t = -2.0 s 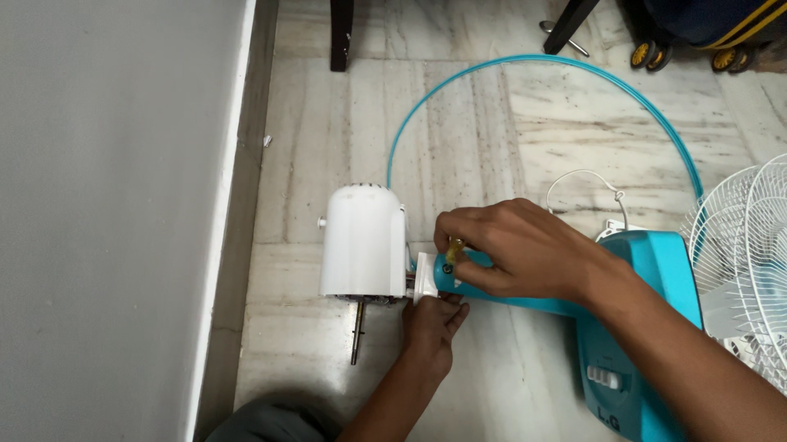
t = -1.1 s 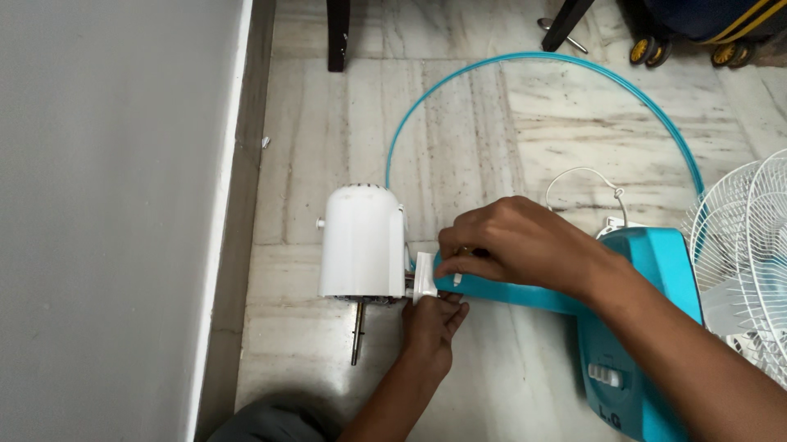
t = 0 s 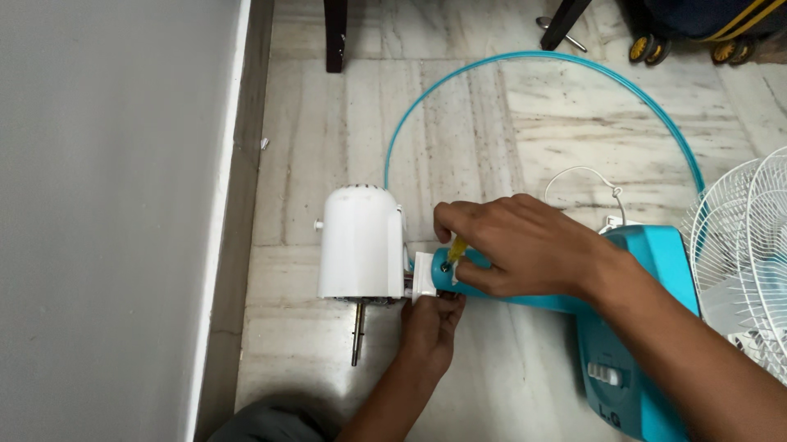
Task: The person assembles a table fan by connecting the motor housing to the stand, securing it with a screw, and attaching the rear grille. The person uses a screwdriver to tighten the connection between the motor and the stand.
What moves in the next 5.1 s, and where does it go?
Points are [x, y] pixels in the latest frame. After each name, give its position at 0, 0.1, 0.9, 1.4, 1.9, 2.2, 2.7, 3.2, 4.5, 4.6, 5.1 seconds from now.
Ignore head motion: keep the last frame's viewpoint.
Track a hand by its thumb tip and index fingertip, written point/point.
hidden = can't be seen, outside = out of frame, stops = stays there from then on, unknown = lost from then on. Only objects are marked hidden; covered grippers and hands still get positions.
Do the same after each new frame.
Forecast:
teal table fan body with white motor housing: [535, 300] [535, 299] [534, 298] [533, 290] [532, 296] [531, 291] [532, 297] [534, 298] [521, 298] [522, 298] [509, 292]
yellow screwdriver: [456, 249] [455, 250] [453, 246] [461, 233] [456, 244] [468, 236] [463, 245] [455, 247] [452, 250] [456, 248] hidden
right hand: [464, 266]/[457, 242] [460, 263]/[461, 248] [450, 260]/[459, 249] [445, 239]/[458, 230] [449, 261]/[462, 245] [442, 246]/[469, 231] [450, 258]/[456, 250] [456, 261]/[460, 246] [438, 268]/[456, 249] [444, 266]/[457, 250] [483, 263]/[472, 261]

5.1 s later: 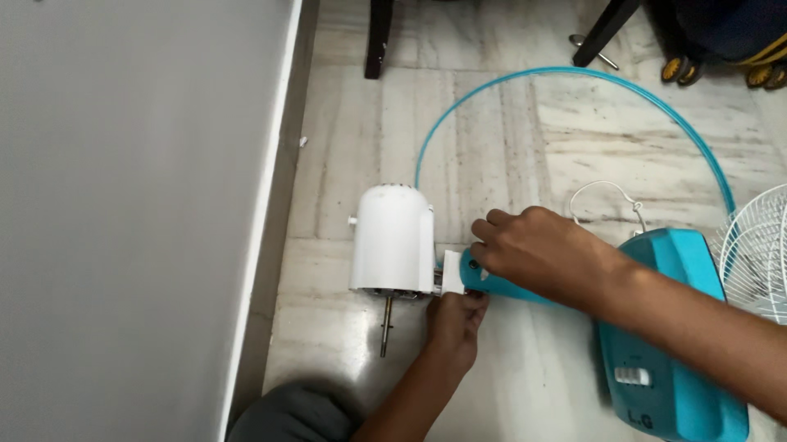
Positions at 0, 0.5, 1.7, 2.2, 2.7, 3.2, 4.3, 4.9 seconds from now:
teal table fan body with white motor housing: [529, 293] [547, 288] [546, 287] [544, 291] [548, 286] [543, 288] [528, 290] [541, 290]
left hand: [478, 299]/[471, 280] [479, 303]/[474, 284] [455, 265]/[463, 264] [456, 266]/[463, 266] [455, 264]/[467, 263] [455, 265]/[466, 265] [458, 268]/[464, 269] [456, 268]/[464, 274]
right hand: [510, 258]/[499, 255] [483, 253]/[492, 247] [479, 262]/[479, 248] [478, 253]/[491, 256] [481, 254]/[476, 246] [474, 259]/[476, 238] [468, 268]/[467, 246] [490, 242]/[490, 243]

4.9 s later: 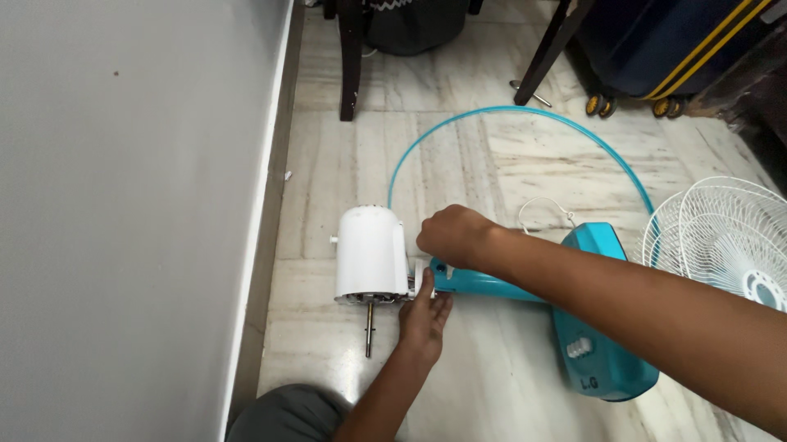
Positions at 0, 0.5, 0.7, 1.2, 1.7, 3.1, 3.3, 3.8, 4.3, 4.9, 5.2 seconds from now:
teal table fan body with white motor housing: [502, 287] [500, 287] [492, 288] [488, 287] [517, 271] [522, 275] [520, 274] [529, 282] [537, 283] [546, 296] [535, 305]
yellow screwdriver: hidden hidden hidden hidden [501, 350] [553, 365] stops
left hand: [427, 274]/[436, 282] [428, 277]/[433, 280] [428, 275]/[432, 276] [425, 274]/[434, 275] [429, 273]/[445, 297] [396, 284]/[354, 252] [401, 289]/[348, 252] [378, 301]/[347, 248] [389, 310]/[356, 248] [393, 303]/[355, 245] [375, 280]/[351, 225]
right hand: [451, 247]/[452, 248] [450, 264]/[448, 257] [440, 271]/[437, 257] [445, 263]/[446, 252] [503, 362]/[502, 343] [568, 360]/[576, 349] [604, 365]/[631, 354] [588, 373]/[632, 352] [620, 348]/[660, 338] [653, 322]/[686, 321] [628, 303]/[660, 307]

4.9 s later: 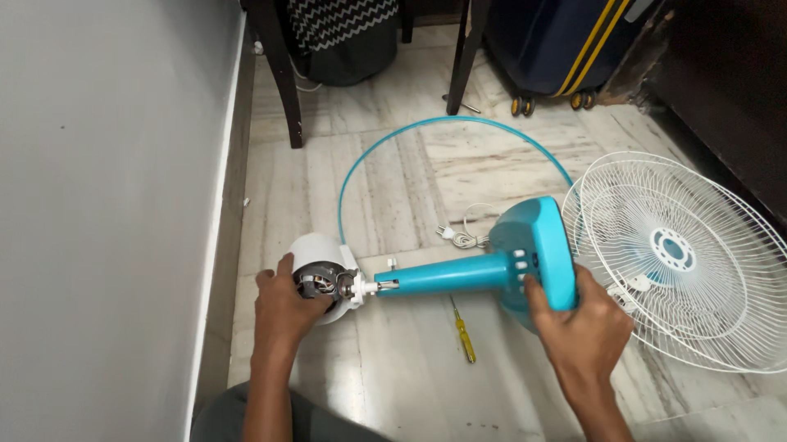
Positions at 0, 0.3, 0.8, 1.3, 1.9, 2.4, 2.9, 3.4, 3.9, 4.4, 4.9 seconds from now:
teal table fan body with white motor housing: [450, 275] [443, 284] [442, 269] [449, 267] [454, 280] [449, 278] [453, 269] [454, 270] [441, 262] [442, 273] [442, 272]
left hand: [327, 302]/[288, 256] [308, 283]/[281, 238] [291, 241]/[279, 225] [325, 255]/[322, 237] [327, 271]/[310, 255] [336, 294]/[312, 240] [322, 254]/[309, 243] [313, 250]/[314, 236] [311, 250]/[315, 240] [310, 252]/[315, 244] [307, 253]/[311, 250]
right hand: [531, 281]/[561, 277] [514, 269]/[545, 270] [508, 235]/[538, 236] [512, 231]/[544, 234] [517, 232]/[543, 232] [510, 229]/[541, 201] [396, 305]/[389, 262] [395, 302]/[392, 268] [428, 280]/[433, 259] [544, 272]/[546, 255] [532, 254]/[528, 239]

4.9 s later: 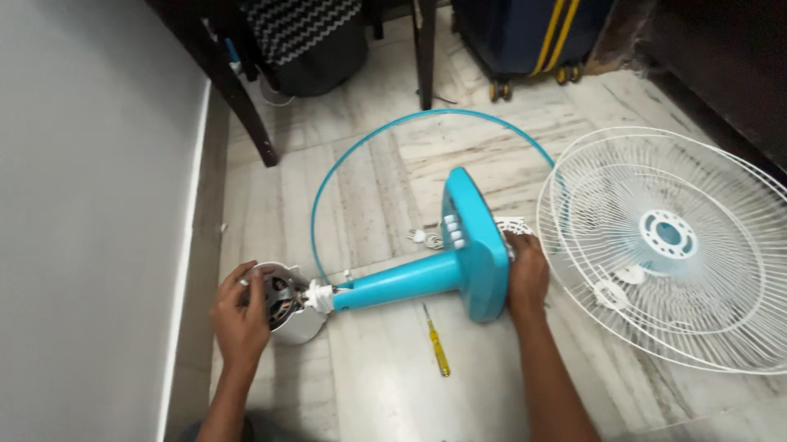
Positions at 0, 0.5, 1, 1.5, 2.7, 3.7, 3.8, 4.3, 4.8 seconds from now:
teal table fan body with white motor housing: [406, 280] [406, 280] [405, 281] [382, 288] [367, 271] [360, 273] [354, 273] [354, 275] [365, 274]
round white perforated motor cover: [514, 233] [506, 227] [547, 203] [410, 242] [189, 281] [204, 277] [196, 278] [228, 285] [227, 283]
left hand: [256, 272]/[263, 269] [258, 270]/[269, 267] [258, 270]/[264, 269] [263, 278]/[258, 288] [253, 292]/[247, 270] [247, 287]/[234, 259] [240, 286]/[230, 263] [243, 291]/[229, 261] [253, 302]/[216, 251]
right hand: [511, 251]/[506, 234] [500, 249]/[500, 230] [528, 222]/[542, 206] [420, 254]/[439, 230] [226, 287]/[209, 235] [213, 284]/[230, 261] [203, 285]/[221, 263] [233, 329]/[252, 245] [245, 326]/[256, 264]

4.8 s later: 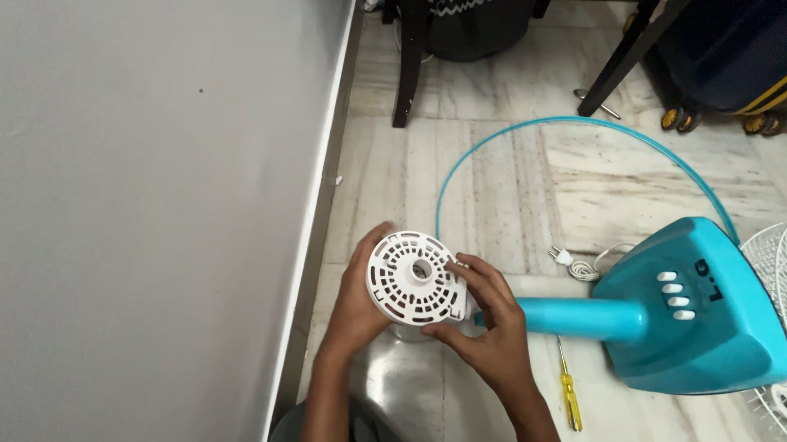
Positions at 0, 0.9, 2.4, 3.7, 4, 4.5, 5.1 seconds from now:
teal table fan body with white motor housing: [578, 317] [579, 322] [610, 354] [598, 341] [604, 346] [603, 351] [603, 339]
round white perforated motor cover: [414, 277] [411, 281] [431, 301] [421, 274] [423, 276] [427, 296] [428, 290]
left hand: [420, 299]/[388, 228] [425, 332]/[392, 242] [432, 332]/[405, 250] [413, 280]/[399, 252] [415, 287]/[377, 236] [423, 302]/[401, 254] [420, 297]/[395, 247]
right hand: [421, 330]/[446, 263] [421, 334]/[435, 275] [436, 365]/[457, 299] [441, 329]/[444, 270] [444, 331]/[448, 274] [447, 352]/[455, 291] [442, 347]/[445, 287]

